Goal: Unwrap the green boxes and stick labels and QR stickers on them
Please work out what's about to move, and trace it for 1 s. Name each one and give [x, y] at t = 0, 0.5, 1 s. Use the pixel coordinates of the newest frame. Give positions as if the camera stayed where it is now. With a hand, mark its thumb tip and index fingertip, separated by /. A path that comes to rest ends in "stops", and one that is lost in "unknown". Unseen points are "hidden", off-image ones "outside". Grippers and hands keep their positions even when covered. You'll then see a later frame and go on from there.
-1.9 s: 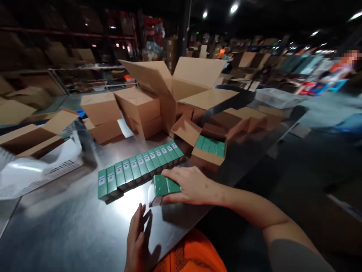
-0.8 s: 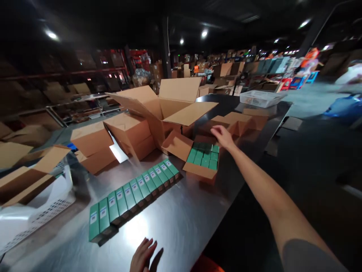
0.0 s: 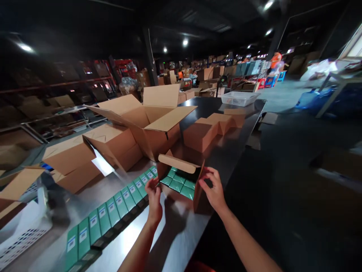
small cardboard carton: [181, 186] [186, 179] [184, 182]
left hand: [158, 186]/[155, 177] [169, 184]/[166, 173] [187, 204]/[183, 185]
right hand: [202, 180]/[201, 181] [194, 142]/[195, 144] [186, 170]/[189, 151]

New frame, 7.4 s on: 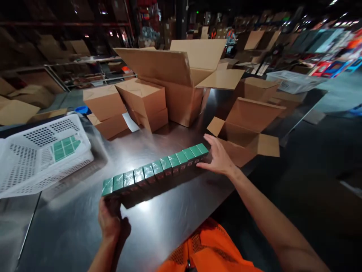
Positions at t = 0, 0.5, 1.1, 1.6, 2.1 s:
small cardboard carton: [243, 141] [243, 141] [243, 141] [247, 152] [239, 163]
row of green boxes: [156, 172] [147, 177] [168, 191] stops
bunch of green boxes: hidden [186, 157] [248, 202] [316, 207] [260, 149]
right hand: [196, 163]/[203, 138] [185, 165]/[179, 151] [258, 220]/[237, 181] [343, 234]/[307, 184] [253, 139]/[257, 128]

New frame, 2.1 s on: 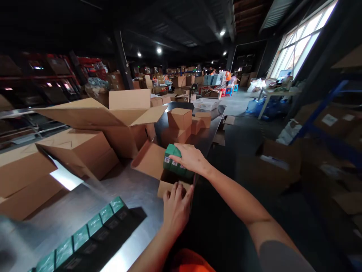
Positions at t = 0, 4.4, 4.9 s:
right hand: [169, 156]/[173, 146] [160, 155]/[163, 141] [166, 152]/[169, 142]

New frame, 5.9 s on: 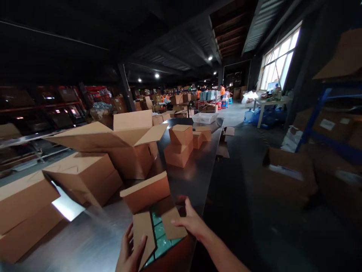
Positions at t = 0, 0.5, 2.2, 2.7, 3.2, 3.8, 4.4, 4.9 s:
small cardboard carton: [160, 233] [160, 233] [177, 138] [173, 142] stops
small cardboard carton: [89, 173] [89, 173] [89, 173] [89, 173] [92, 164] [133, 206] [119, 233] [114, 240]
left hand: [138, 226]/[133, 219] outside/[156, 260] unknown
right hand: [170, 218]/[175, 197] [179, 236]/[170, 210] [175, 143]/[179, 138] [157, 209]/[150, 199] [155, 210]/[152, 198] [138, 193]/[143, 187] [115, 247]/[118, 208] [95, 245]/[104, 216]

